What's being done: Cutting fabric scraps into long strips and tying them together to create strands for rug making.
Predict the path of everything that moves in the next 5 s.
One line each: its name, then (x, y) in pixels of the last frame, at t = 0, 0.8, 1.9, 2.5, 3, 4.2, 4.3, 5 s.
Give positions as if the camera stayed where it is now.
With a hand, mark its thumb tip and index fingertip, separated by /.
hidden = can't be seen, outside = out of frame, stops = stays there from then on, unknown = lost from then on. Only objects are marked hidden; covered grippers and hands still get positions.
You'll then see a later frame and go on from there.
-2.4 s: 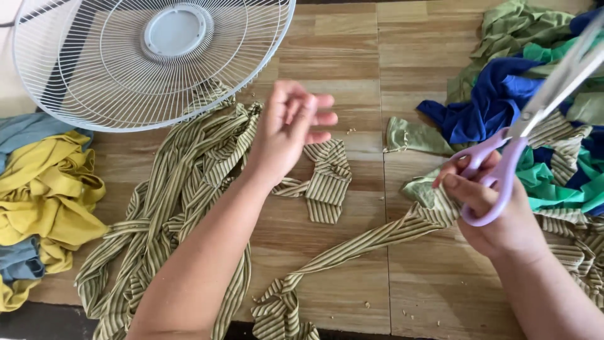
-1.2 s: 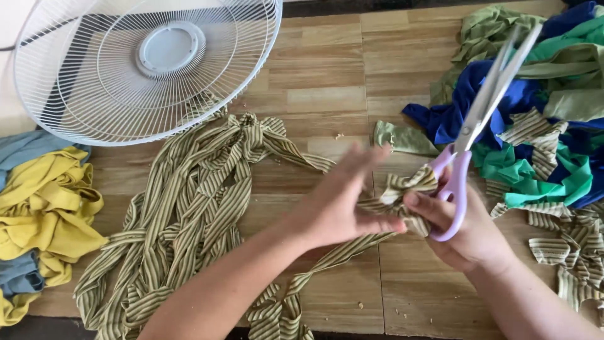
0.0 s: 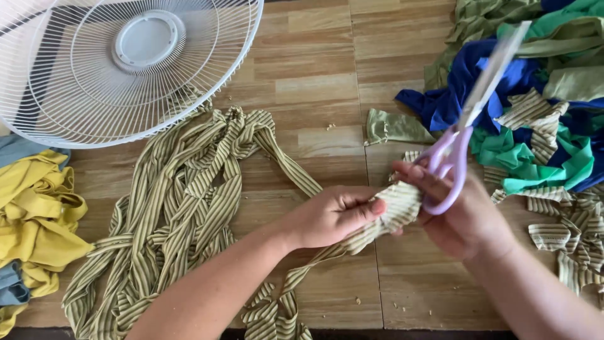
purple-handled scissors: (462, 127) (519, 114) (460, 136) (458, 141) (454, 134) (444, 138) (419, 135) (376, 158)
long knotted olive striped fabric strand: (193, 189) (195, 192) (186, 188) (184, 190) (187, 190) (185, 193) (184, 190) (180, 190)
left hand: (381, 211)/(400, 213) (379, 214)/(369, 224) (376, 188)/(376, 176) (371, 180)/(375, 178) (374, 187)/(375, 172) (368, 172)/(356, 169) (353, 162)/(333, 149) (340, 154)/(309, 145)
right hand: (415, 173)/(419, 157) (441, 169)/(456, 152) (394, 191)/(410, 172) (400, 192)/(416, 168) (397, 191)/(415, 168) (401, 198)/(423, 166) (400, 196)/(421, 160) (383, 196)/(410, 172)

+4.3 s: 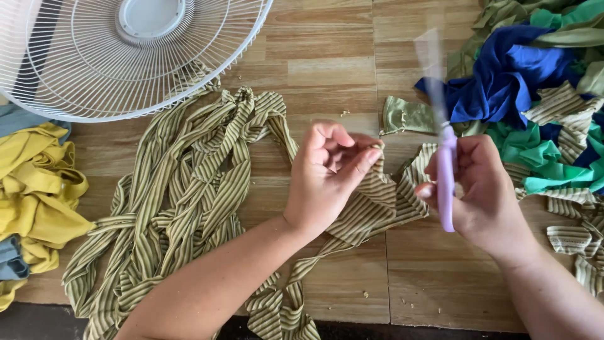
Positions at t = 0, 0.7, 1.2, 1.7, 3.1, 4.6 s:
purple-handled scissors: (445, 130) (396, 154) (395, 154) (461, 103) (500, 106) (572, 119)
short olive striped fabric strip: (332, 247) (332, 247) (332, 247) (360, 231) (376, 228) (407, 193)
left hand: (375, 157)/(354, 142) (361, 148)/(328, 136) (363, 147)/(326, 139) (379, 149)/(379, 149) (397, 199)/(419, 149) (407, 206)/(426, 190)
right hand: (421, 195)/(445, 157) (402, 194)/(433, 170) (403, 189)/(434, 184) (464, 140)/(493, 141) (441, 184)/(434, 156) (470, 148)/(502, 138)

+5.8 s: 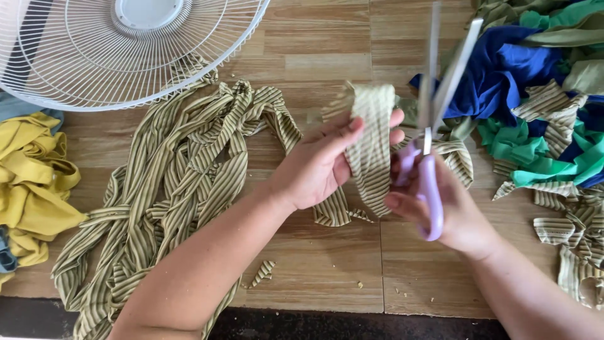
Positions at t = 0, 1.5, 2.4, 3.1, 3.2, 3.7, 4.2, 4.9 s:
purple-handled scissors: (427, 137) (442, 138) (467, 113) (435, 126) (436, 127) (390, 140) (390, 135) (384, 143)
short olive striped fabric strip: (371, 142) (387, 132) (374, 158) (378, 140) (358, 113) (317, 88) (325, 84) (310, 87)
left hand: (358, 126)/(384, 96) (381, 190)/(406, 148) (383, 165)/(386, 152) (380, 156)/(373, 113) (371, 142)/(352, 87) (353, 115)/(287, 56) (353, 119)/(287, 61) (343, 113)/(278, 55)
right hand: (389, 205)/(400, 174) (404, 178)/(433, 159) (407, 175)/(422, 149) (400, 173)/(417, 156) (403, 176)/(423, 158) (388, 175)/(418, 167) (390, 169)/(424, 172) (387, 182)/(418, 181)

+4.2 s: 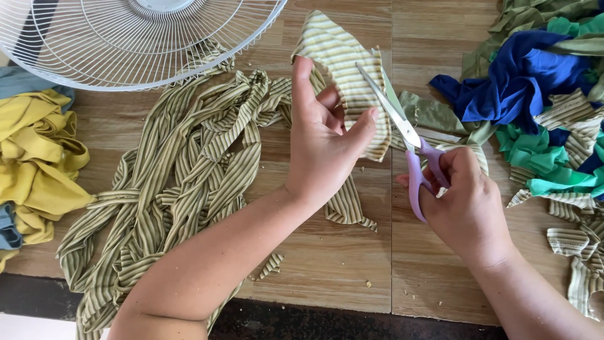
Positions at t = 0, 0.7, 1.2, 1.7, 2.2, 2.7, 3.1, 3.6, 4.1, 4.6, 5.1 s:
purple-handled scissors: (409, 133) (402, 141) (402, 143) (400, 143) (402, 147) (432, 137) (454, 128) (506, 107) (528, 109) (521, 119) (532, 119)
short olive striped fabric strip: (349, 76) (333, 78) (334, 81) (341, 84) (345, 83) (358, 97) (382, 115) (389, 149) (406, 169) (421, 154) (415, 152)
left hand: (374, 113)/(312, 48) (363, 107)/(303, 42) (363, 107)/(307, 42) (372, 117)/(314, 50) (374, 121)/(324, 53) (379, 122)/(340, 55) (402, 148)/(380, 75) (405, 179)/(407, 171) (405, 175)/(407, 147) (410, 176)/(416, 159) (413, 171)/(412, 161)
right hand: (407, 168)/(442, 172) (402, 181)/(434, 181) (409, 177)/(433, 184) (403, 183)/(430, 188) (400, 189)/(422, 190) (415, 180)/(424, 172) (404, 192)/(415, 176) (455, 177)/(454, 152) (442, 168)/(457, 148) (434, 176)/(451, 148) (432, 173)/(444, 152)

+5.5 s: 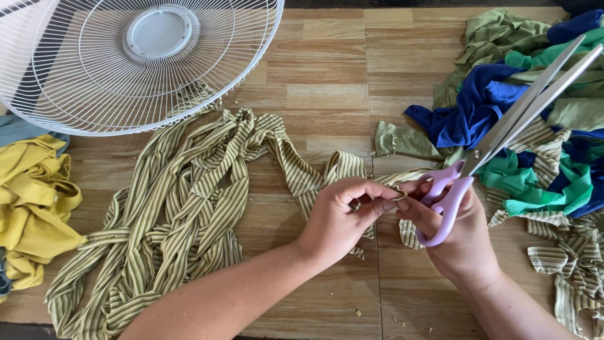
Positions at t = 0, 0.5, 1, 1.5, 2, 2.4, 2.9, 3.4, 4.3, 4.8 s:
purple-handled scissors: (475, 157) (466, 164) (463, 164) (489, 161) (424, 160) (381, 178) (383, 177) (382, 179) (403, 104) (398, 112)
short olive striped fabric strip: (394, 181) (396, 180) (393, 189) (396, 188) (359, 195) (359, 198) (361, 198) (362, 196) (409, 185) (373, 189)
left hand: (391, 207)/(395, 197) (398, 213)/(403, 187) (400, 212)/(402, 178) (394, 203)/(394, 198) (360, 167)/(359, 160) (355, 168)/(352, 154) (355, 166)/(357, 153) (353, 164)/(355, 165) (400, 249)/(405, 241) (372, 172)/(353, 169)
right hand: (408, 209)/(419, 187) (406, 208)/(423, 184) (405, 211)/(421, 185) (412, 207)/(431, 188) (406, 210)/(431, 186) (387, 210)/(423, 188) (387, 209)/(425, 191) (385, 206)/(416, 201) (435, 127)/(443, 122) (381, 171)/(375, 162)

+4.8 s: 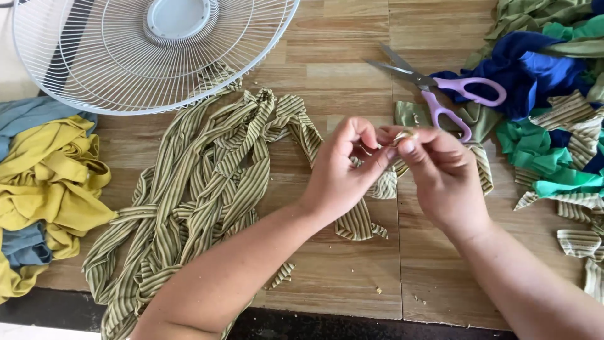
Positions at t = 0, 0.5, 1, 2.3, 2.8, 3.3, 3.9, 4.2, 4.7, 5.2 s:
short olive striped fabric strip: (396, 165) (415, 172) (414, 170) (422, 216) (422, 216) (422, 216) (416, 189) (412, 189) (406, 199) (406, 209)
left hand: (394, 149)/(374, 146) (356, 167)/(363, 162) (339, 107)/(338, 111) (390, 177)/(383, 180) (402, 166)/(395, 156) (396, 155)/(394, 151) (367, 154)/(373, 148) (383, 156)/(380, 153) (381, 158)/(387, 163) (387, 162)/(387, 163)
right hand: (404, 148)/(397, 139) (380, 244)/(376, 217) (427, 171)/(421, 145) (420, 158)/(417, 158) (425, 144)/(407, 145) (400, 165)/(399, 166) (422, 150)/(430, 133) (413, 160)/(420, 149) (395, 171)/(403, 162) (375, 189)/(369, 172)

